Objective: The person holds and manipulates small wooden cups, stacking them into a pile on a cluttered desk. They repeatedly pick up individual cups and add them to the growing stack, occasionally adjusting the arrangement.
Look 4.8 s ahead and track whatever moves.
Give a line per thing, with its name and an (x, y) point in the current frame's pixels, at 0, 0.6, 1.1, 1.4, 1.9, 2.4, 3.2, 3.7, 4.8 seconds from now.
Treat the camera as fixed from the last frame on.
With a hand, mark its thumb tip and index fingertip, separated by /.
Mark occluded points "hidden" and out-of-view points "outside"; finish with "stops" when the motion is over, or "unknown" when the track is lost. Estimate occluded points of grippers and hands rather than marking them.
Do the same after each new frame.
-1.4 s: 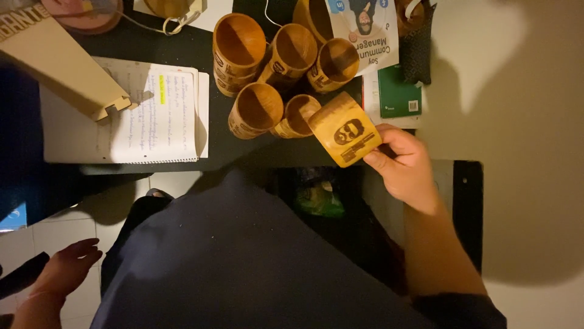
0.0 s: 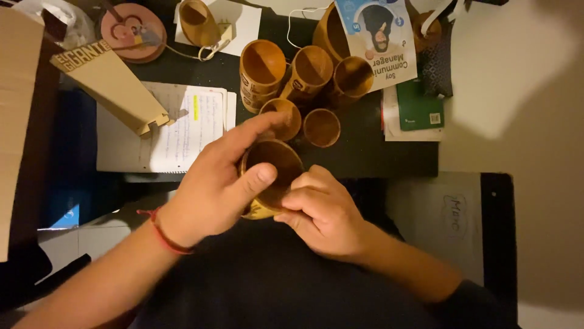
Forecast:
engraved wooden mug: (270, 178) (347, 125) (328, 123) (328, 123) (327, 124) (329, 129) (329, 129) hidden hidden
left hand: (270, 172)/(281, 115) (181, 162)/(195, 143) (253, 163)/(240, 142) (245, 164)/(233, 146) (204, 177)/(195, 164) (169, 196)/(161, 184) outside outside outside
right hand: (275, 213)/(286, 207) (344, 151)/(350, 147) (327, 142)/(332, 141) (330, 141)/(332, 141) (331, 143)/(332, 140) (336, 150)/(337, 133) (180, 209)/(169, 207) outside outside

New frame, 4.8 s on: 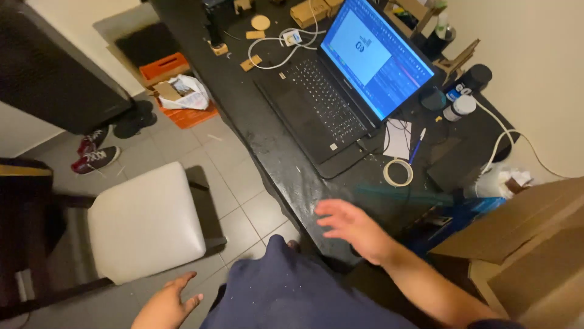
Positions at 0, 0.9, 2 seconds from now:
left hand: (201, 294)/(193, 273) (202, 39)/(241, 68) outside
right hand: (329, 232)/(320, 206) (360, 206)/(346, 159) outside

